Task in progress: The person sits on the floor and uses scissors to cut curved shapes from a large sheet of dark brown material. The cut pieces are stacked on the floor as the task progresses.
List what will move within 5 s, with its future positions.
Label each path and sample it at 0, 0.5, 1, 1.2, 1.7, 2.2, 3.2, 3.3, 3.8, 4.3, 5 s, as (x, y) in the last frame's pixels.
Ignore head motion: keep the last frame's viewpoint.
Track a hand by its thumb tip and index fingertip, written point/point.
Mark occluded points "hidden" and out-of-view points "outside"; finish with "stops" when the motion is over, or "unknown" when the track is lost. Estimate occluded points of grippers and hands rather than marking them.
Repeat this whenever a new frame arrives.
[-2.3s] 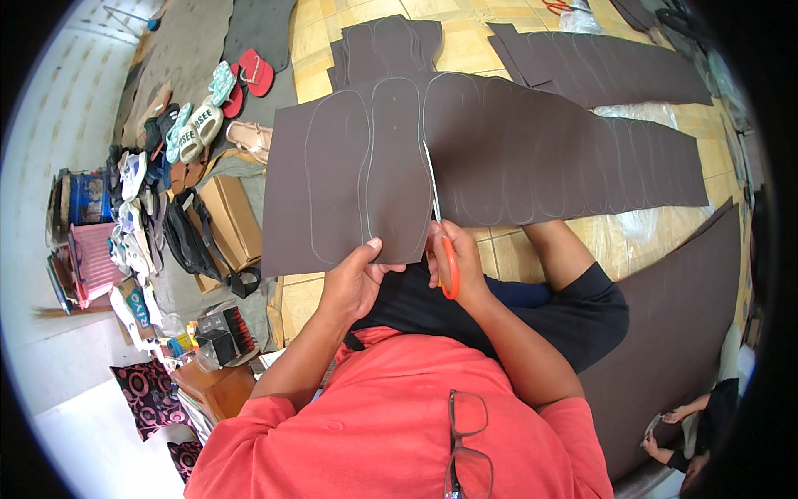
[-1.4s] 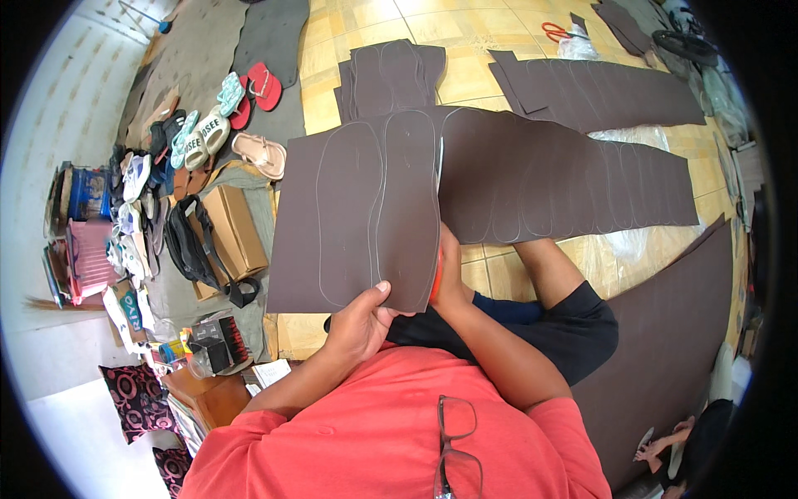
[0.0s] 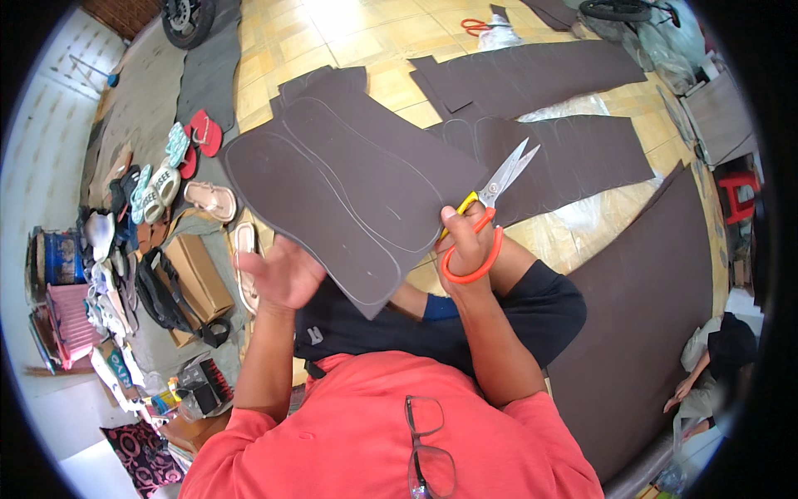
orange and yellow scissors: (484, 203) (435, 249) (423, 249) (422, 252) (420, 248) (419, 255) (424, 257) (426, 263) (438, 253) (444, 250) (444, 241)
brown cut piece with two sole outlines: (349, 187) (298, 134) (311, 143) (312, 144) (320, 153) (328, 169) (344, 189) (344, 189) (374, 211) (384, 225) (376, 236)
left hand: (263, 242)/(309, 202) (298, 199)/(293, 171) (306, 208)/(299, 176) (304, 206)/(296, 174) (312, 218)/(310, 190) (309, 224)/(309, 197) (316, 236)/(319, 213) (317, 235)/(321, 212) (348, 254)/(353, 230) (362, 270)/(368, 243) (351, 284)/(361, 258)
right hand: (448, 213)/(447, 218) (424, 266)/(420, 264) (404, 268)/(413, 266) (409, 269)/(417, 287) (412, 261)/(406, 274) (416, 263)/(410, 286) (428, 262)/(416, 290) (429, 267)/(420, 294) (431, 257)/(430, 276) (435, 251)/(428, 265) (439, 244)/(430, 268)

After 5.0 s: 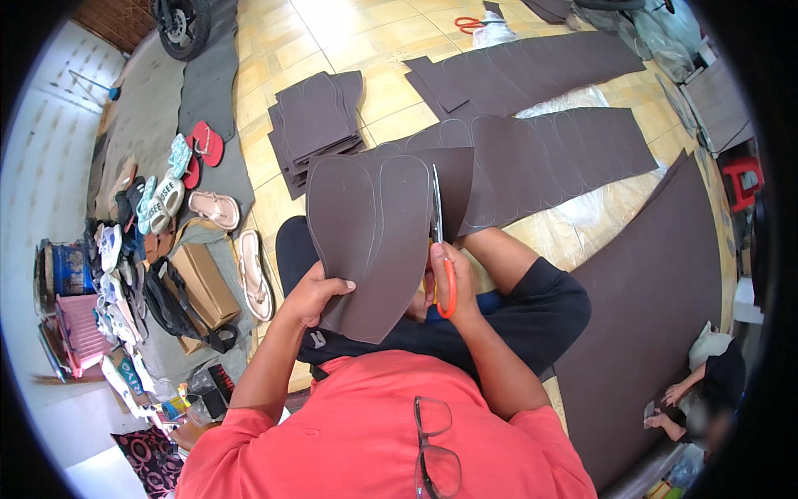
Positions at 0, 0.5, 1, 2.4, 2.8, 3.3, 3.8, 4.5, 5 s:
orange and yellow scissors: (440, 242) (470, 237) (493, 269) (484, 260) (464, 270) (396, 264) (395, 265) (392, 270) (390, 260)
long brown sheet with sole outlines: (524, 165) (524, 165) (524, 165) (499, 176) (489, 174) (465, 169) (456, 173) (441, 183) (435, 190)
brown cut piece with two sole outlines: (372, 240) (338, 238) (313, 118) stops
brown offcut strip: (456, 190) (440, 221) hidden (405, 80) stops
left hand: (350, 288)/(359, 262) (311, 275)/(322, 245) (347, 188)/(334, 179) (374, 218)/(354, 213) (363, 221)/(364, 205) (321, 201)/(321, 187) (318, 214)/(316, 195) (313, 240)/(310, 224) (308, 255)/(306, 241)
right hand: (434, 245)/(427, 270) (470, 238)/(458, 264) (488, 267)/(478, 285) (471, 266)/(483, 282) (466, 269)/(444, 289) (397, 261)/(381, 287) (394, 261)/(384, 295) (391, 265)/(387, 297) (389, 258)/(389, 290)

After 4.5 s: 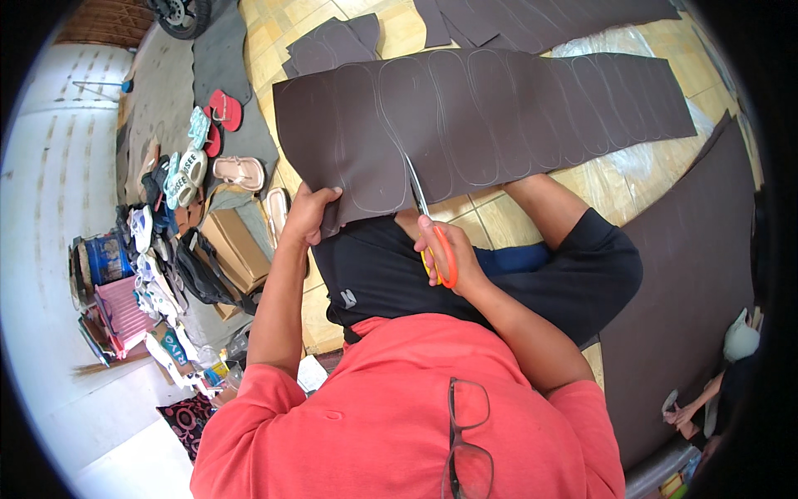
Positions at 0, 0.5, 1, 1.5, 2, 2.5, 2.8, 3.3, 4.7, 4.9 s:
orange and yellow scissors: (426, 220) (423, 209) (413, 203) (405, 191) (400, 163) (414, 156) (475, 193) (519, 217) (424, 220) (425, 215)
long brown sheet with sole outlines: (476, 120) (471, 128) (466, 127) (501, 123) (531, 116) (529, 115) (529, 115) (530, 120) (489, 114) (486, 119)
brown cut piece with two sole outlines: hidden hidden (314, 171) (304, 184) (293, 190) (296, 199) (301, 102) (326, 56) stops
left hand: (339, 191)/(336, 175) (333, 208)/(332, 192) (334, 227)/(337, 210) (345, 246)/(355, 240) (339, 260)/(350, 256) (332, 257)/(339, 228) (316, 143)/(323, 130) (396, 147)/(393, 138) (339, 161)/(339, 141) (342, 170)/(341, 150)
right hand: (425, 214)/(423, 251) (421, 207)/(424, 243) (406, 204)/(410, 235) (394, 187)/(390, 217) (398, 157)/(387, 196) (408, 157)/(412, 193) (464, 204)/(475, 224) (506, 233)/(526, 236) (411, 238)/(415, 253) (410, 237)/(416, 249)

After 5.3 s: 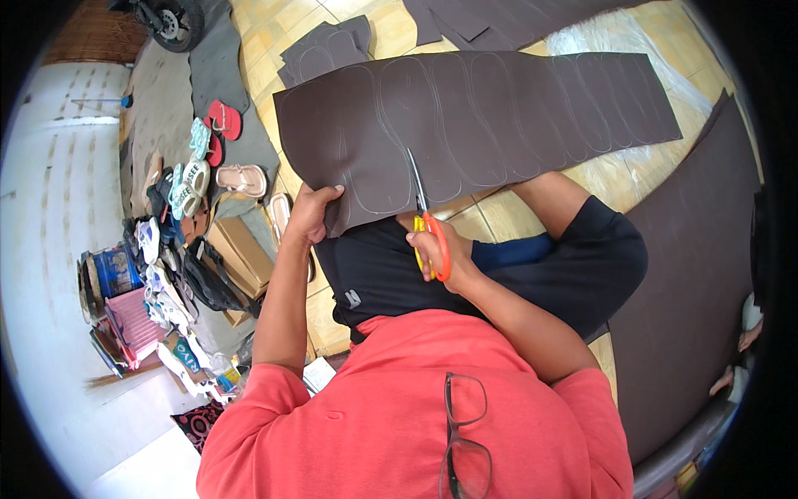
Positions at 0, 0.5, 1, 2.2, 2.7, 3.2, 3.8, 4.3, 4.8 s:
orange and yellow scissors: (424, 212) (424, 215) (439, 223) (420, 213) (419, 215) (413, 212) (409, 200) (400, 191) (392, 173)
long brown sheet with sole outlines: (471, 122) (462, 127) (458, 136) (458, 141) (459, 145) (469, 144) (485, 139) (494, 138) (507, 132)
brown cut piece with two sole outlines: hidden hidden hidden (296, 188) (290, 199) (279, 208) (273, 216) (262, 225) (242, 231)
left hand: (339, 189)/(339, 168) (333, 198)/(333, 178) (331, 213)/(333, 192) (336, 234)/(338, 211) (339, 244)/(342, 218) (346, 254)/(349, 227) (348, 263)/(350, 235) (348, 270)/(348, 244) (331, 273)/(333, 243)
right hand: (411, 236)/(422, 248) (417, 237)/(427, 248) (439, 244)/(437, 259) (413, 240)/(420, 241) (413, 243)/(414, 241) (403, 234)/(397, 229) (388, 211)/(391, 216) (382, 199)/(381, 212) (382, 189)/(388, 205)

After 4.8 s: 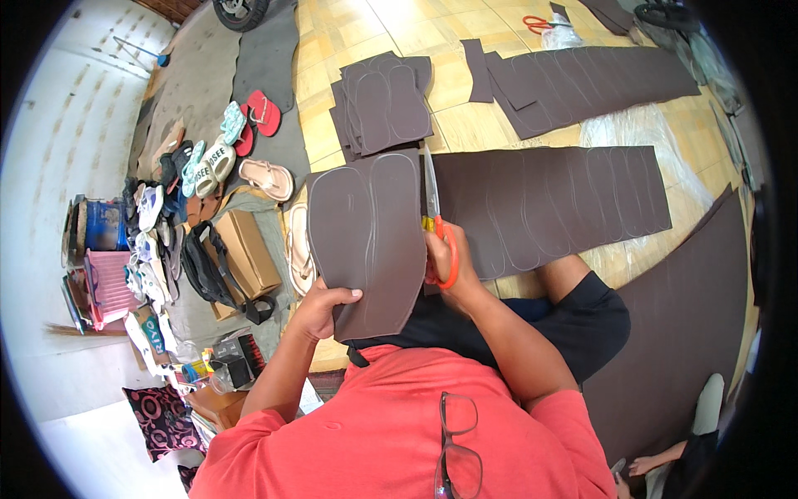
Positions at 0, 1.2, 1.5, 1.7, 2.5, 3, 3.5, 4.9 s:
orange and yellow scissors: (435, 217) (510, 271) (462, 284) (454, 261) (452, 253) (454, 255) (455, 259) (448, 249)
long brown sheet with sole outlines: (542, 206) (542, 201) (524, 167) (526, 169) (512, 182) (507, 189) (499, 194) (505, 207)
brown cut piece with two sole outlines: (368, 243) (409, 96) stops
left hand: (357, 294)/(361, 267) (443, 241)/(444, 222) (406, 174)/(409, 162) (401, 173)/(401, 158) (393, 199)/(392, 180) (386, 211)/(388, 196) (378, 218)/(379, 203) (388, 263)/(391, 250)
right hand: (423, 229)/(423, 244) (491, 280)/(489, 290) (449, 300)/(445, 304) (438, 281)/(436, 284) (438, 264)/(437, 276) (442, 271)/(443, 283) (446, 276)/(448, 291) (431, 261)/(432, 268)

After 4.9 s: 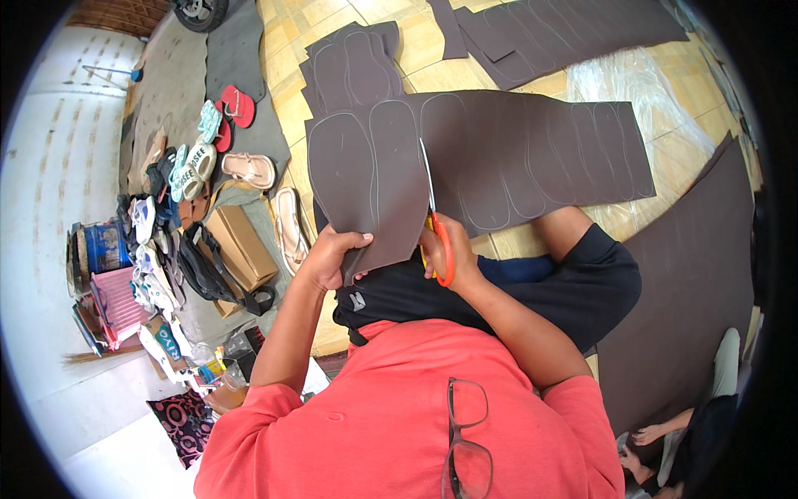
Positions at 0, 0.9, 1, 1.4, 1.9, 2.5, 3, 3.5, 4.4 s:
orange and yellow scissors: (434, 215) (431, 185) (439, 184) (492, 205) (502, 227) (445, 228) (440, 218) stops
long brown sheet with sole outlines: (486, 162) (532, 157) (533, 153) (533, 153) (538, 160) (497, 118) (491, 122) (489, 132) (468, 148)
brown cut piece with two sole outlines: (369, 181) (347, 205) (343, 205) (329, 74) (372, 59) stops
left hand: (369, 237)/(373, 223) (359, 257)/(364, 237) (353, 255)/(360, 231) (318, 106)/(315, 110) (456, 206)/(462, 198) (377, 139)/(376, 125) (375, 152)/(373, 137) (375, 165)/(375, 158) (358, 191)/(358, 182)
right hand: (416, 230)/(419, 236) (418, 193)/(421, 211) (426, 195)/(430, 212) (475, 216)/(478, 229) (486, 236)/(489, 247) (429, 249)/(428, 251) (425, 232)/(426, 244) (426, 227)/(426, 241) (426, 234)/(431, 251)

